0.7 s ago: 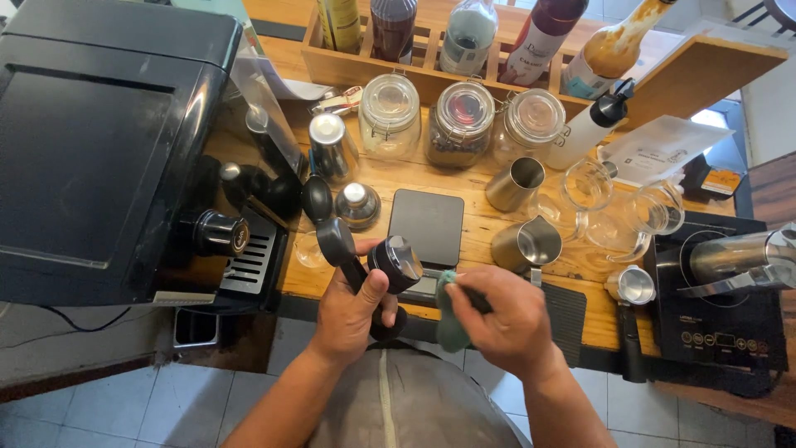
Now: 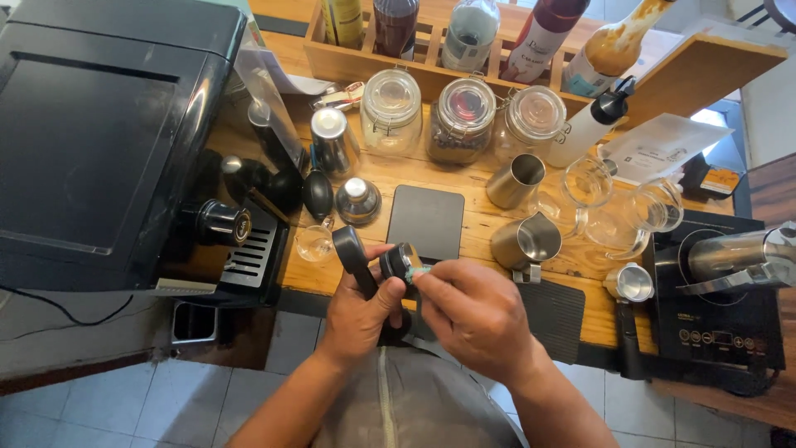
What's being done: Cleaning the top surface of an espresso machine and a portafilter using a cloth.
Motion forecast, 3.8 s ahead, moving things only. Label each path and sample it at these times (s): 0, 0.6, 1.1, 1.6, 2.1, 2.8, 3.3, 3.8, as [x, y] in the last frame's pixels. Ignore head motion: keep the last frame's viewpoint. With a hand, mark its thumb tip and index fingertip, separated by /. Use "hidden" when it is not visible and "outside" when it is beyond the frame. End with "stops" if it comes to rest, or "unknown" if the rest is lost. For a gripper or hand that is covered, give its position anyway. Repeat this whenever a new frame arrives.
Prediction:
black plastic coffee scoop with tamper end: [362, 274] [354, 265] [365, 267] [358, 277] [369, 280] [344, 257] stops
green cloth: [425, 279] [429, 295] [433, 317] [434, 336] [436, 327] [446, 307] [422, 274] [456, 304]
left hand: [401, 281]/[393, 251] [376, 262]/[391, 263] [394, 270]/[396, 255] [401, 282]/[386, 246] [416, 292]/[390, 246] [358, 253]/[395, 248] [357, 251]/[399, 257] [354, 251]/[405, 272]
right hand: [425, 285]/[419, 277] [439, 291]/[433, 292] [435, 286]/[428, 278] [432, 284]/[426, 282] [439, 284]/[435, 282] [448, 272]/[441, 270] [421, 276]/[411, 273] [471, 277]/[465, 274]

